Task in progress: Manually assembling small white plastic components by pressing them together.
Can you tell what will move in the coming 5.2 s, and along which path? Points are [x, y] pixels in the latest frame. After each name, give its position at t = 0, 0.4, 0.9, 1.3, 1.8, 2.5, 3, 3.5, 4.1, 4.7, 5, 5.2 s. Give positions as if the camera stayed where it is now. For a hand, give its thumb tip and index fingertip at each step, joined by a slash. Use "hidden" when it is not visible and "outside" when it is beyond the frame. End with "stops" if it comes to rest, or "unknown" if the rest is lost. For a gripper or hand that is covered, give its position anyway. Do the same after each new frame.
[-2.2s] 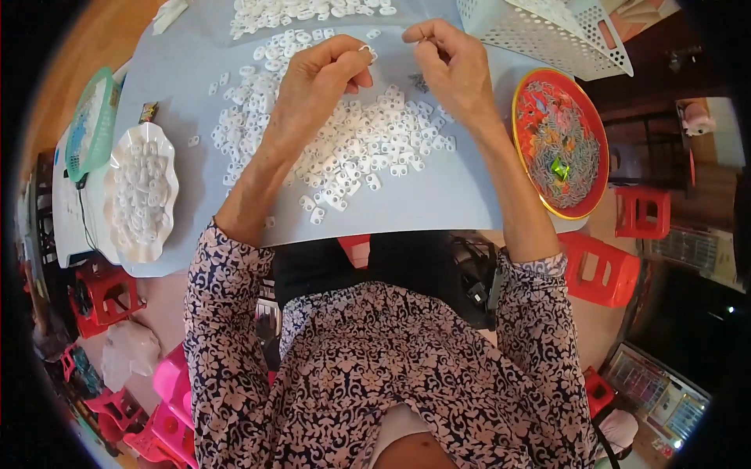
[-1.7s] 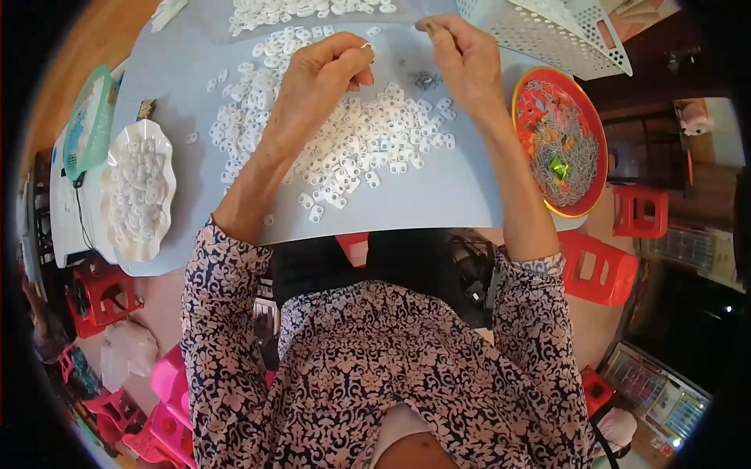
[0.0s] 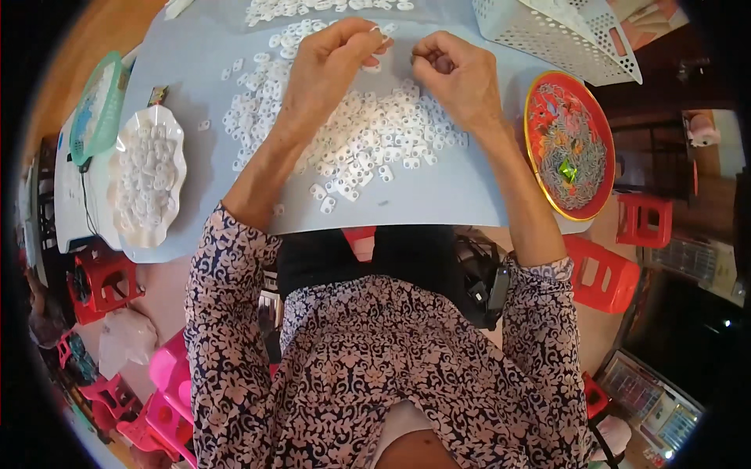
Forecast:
small white plastic base: [378, 32] [372, 31] [365, 30] [369, 25] [370, 29] [391, 52] [392, 52] [394, 54] [394, 55] [398, 55] stops
left hand: [376, 44]/[386, 48] [362, 30]/[375, 38] [361, 33]/[374, 35] [360, 30]/[375, 34] [364, 33]/[378, 40] [385, 56]/[393, 60] [388, 60]/[396, 64] [391, 61]/[397, 70] [390, 59]/[394, 73] [393, 59]/[402, 72] [396, 66]/[401, 79] [397, 65]/[402, 80]
right hand: [418, 59]/[416, 55] [395, 212]/[394, 192] [417, 148]/[422, 145] [423, 37]/[418, 29] [416, 40]/[421, 37] [414, 46]/[408, 31] [408, 48]/[407, 30] [408, 50]/[408, 32] [410, 49]/[403, 38] [416, 55]/[402, 41] [416, 60]/[399, 47] [417, 55]/[406, 51]

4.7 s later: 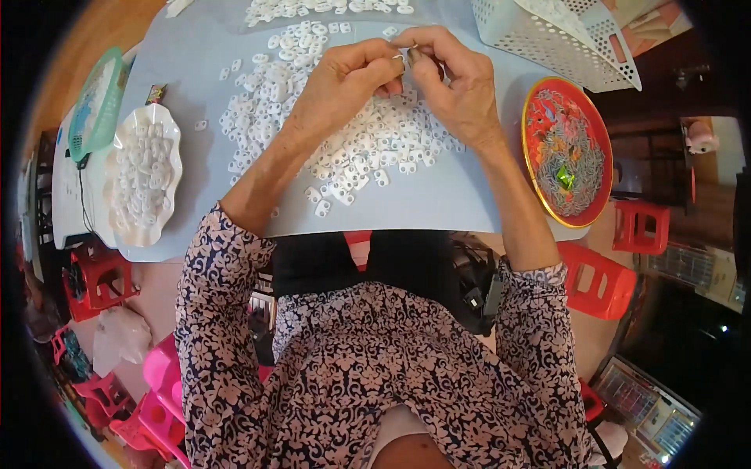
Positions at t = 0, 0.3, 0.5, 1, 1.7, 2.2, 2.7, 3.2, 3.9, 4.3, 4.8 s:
small white plastic base: [399, 59] [402, 69] [402, 64] [401, 66] [405, 65] [403, 61] [393, 54] [430, 42] [433, 41] [408, 58] [410, 58]
white oval plastic cover: [370, 73] [370, 73] [370, 73] [370, 73] [370, 73] [370, 73] [370, 73] [370, 73] [370, 73] [375, 70] [382, 51]
left hand: [394, 62]/[402, 75] [397, 70]/[401, 83] [398, 68]/[403, 84] [399, 77]/[403, 87] [401, 81]/[406, 85] [397, 72]/[402, 78] [395, 63]/[403, 69] [371, 27]/[372, 30] [373, 37]/[374, 38] [372, 78]/[370, 72] [370, 46]/[384, 55]
right hand: [417, 58]/[403, 44] [417, 64]/[400, 50] [417, 59]/[407, 55] [411, 64]/[412, 72] [415, 64]/[415, 71] [416, 56]/[413, 63] [407, 55]/[404, 59] [435, 41]/[429, 42] [436, 44]/[429, 40] [415, 58]/[407, 58] [416, 57]/[406, 57]

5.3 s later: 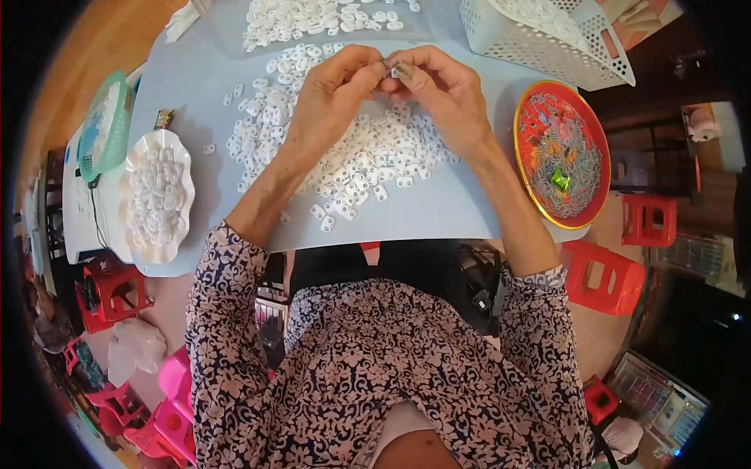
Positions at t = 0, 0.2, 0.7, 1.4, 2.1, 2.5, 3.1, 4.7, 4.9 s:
small white plastic base: [394, 73] [396, 73] [395, 71] [391, 85] [389, 80] [387, 83] [384, 86] hidden hidden
left hand: [378, 72]/[385, 69] [376, 73]/[383, 68] [368, 70]/[377, 64] [368, 70]/[376, 58] [376, 75]/[380, 85] [369, 71]/[374, 90] [369, 74]/[369, 93] [334, 46]/[348, 71] [308, 41]/[327, 62]
right hand: [402, 68]/[389, 64] [401, 69]/[388, 67] [404, 72]/[391, 62] [397, 83]/[395, 61] [400, 81]/[392, 58] [384, 97]/[384, 63] [383, 99]/[380, 68] outside [456, 30]/[454, 21]

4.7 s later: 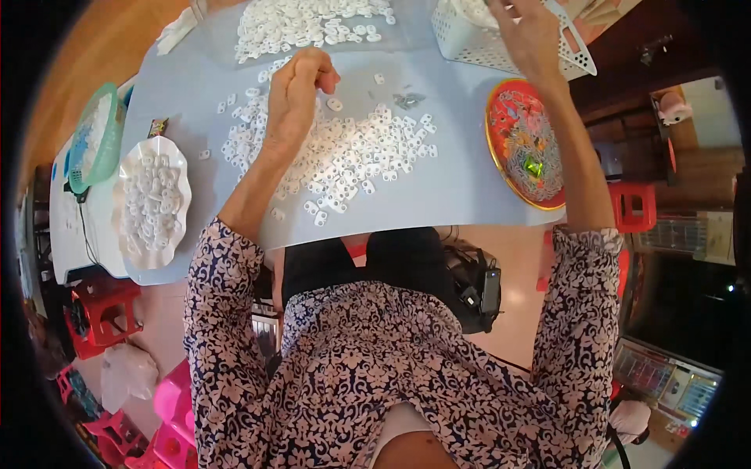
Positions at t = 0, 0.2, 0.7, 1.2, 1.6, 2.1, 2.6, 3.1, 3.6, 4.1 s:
small white plastic base: [379, 79] [379, 79] [379, 79] [379, 79] [379, 79] [379, 79] [379, 79] [371, 79] [364, 79] [363, 64]
left hand: [315, 59]/[328, 81] [291, 55]/[308, 74] [308, 58]/[324, 79] [313, 60]/[320, 76] [321, 107]/[326, 96] [302, 68]/[298, 72] [296, 89]/[303, 84] [363, 86]/[356, 84] [351, 86]/[360, 69] [354, 74]/[361, 58]
right hand: outside [422, 37]/[420, 30] [396, 57]/[397, 59] [387, 57]/[396, 57] [387, 68]/[391, 63] [382, 61]/[380, 59] [384, 66]/[383, 51] [387, 62]/[387, 47] [380, 75]/[374, 62] [373, 78]/[367, 75]

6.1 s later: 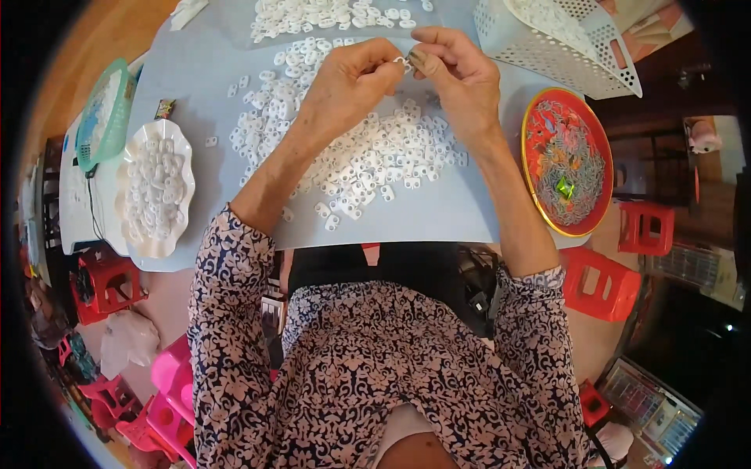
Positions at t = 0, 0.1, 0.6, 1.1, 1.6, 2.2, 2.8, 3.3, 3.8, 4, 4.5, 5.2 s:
white oval plastic cover: [360, 95] [360, 95] [360, 95] [360, 95] [360, 95] [360, 95] [360, 95] [360, 95] [360, 95] [359, 94] [367, 88] [388, 83]
left hand: [397, 66]/[394, 80] [396, 67]/[393, 80] [397, 71]/[393, 85] [399, 74]/[390, 89] [396, 71]/[395, 86] [397, 74]/[394, 87] [402, 67]/[401, 80] [401, 65]/[403, 78] [370, 51]/[372, 60] [353, 88]/[354, 83] [356, 96]/[358, 89] [382, 79]/[390, 88]
right hand: [415, 56]/[415, 35] [414, 56]/[414, 36] [415, 61]/[410, 53] [409, 61]/[412, 70] [413, 63]/[406, 67] [413, 55]/[412, 67] [420, 53]/[414, 67] [418, 55]/[411, 62] [418, 54]/[413, 56] [415, 58]/[409, 59] [406, 67]/[402, 68] [405, 69]/[398, 67]

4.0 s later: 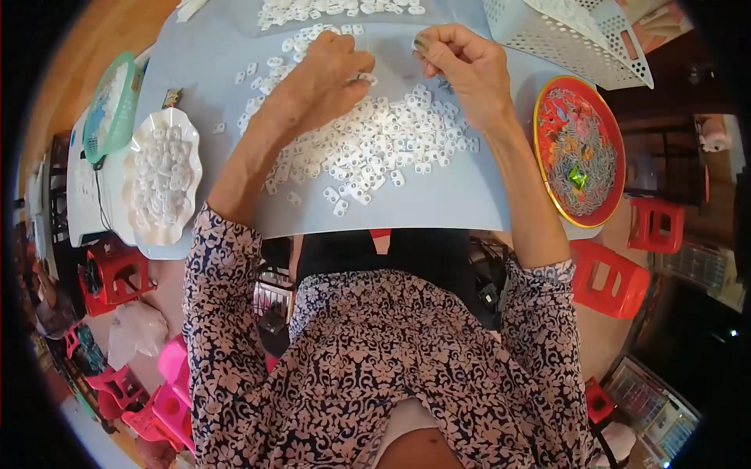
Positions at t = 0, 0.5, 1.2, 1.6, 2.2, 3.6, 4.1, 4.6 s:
small white plastic base: [417, 46] [410, 51] [407, 56] [405, 60] [394, 73] [391, 68] [394, 65] [399, 71]
white oval plastic cover: [368, 79] [377, 73] [398, 67] [380, 50] [392, 57] [392, 54] [391, 54] [398, 65]
left hand: [362, 74]/[363, 68] [366, 82]/[368, 75] [391, 63]/[400, 73] [372, 48]/[384, 52] [379, 56]/[388, 56] [376, 56]/[375, 79] [375, 56]/[378, 78] [379, 63]/[377, 87]
right hand: [425, 42]/[419, 45] [417, 51]/[412, 53] [415, 53]/[408, 51] [414, 57]/[407, 51] [405, 73]/[397, 49] [401, 70]/[393, 44] [394, 74]/[391, 46] [394, 81]/[397, 58]

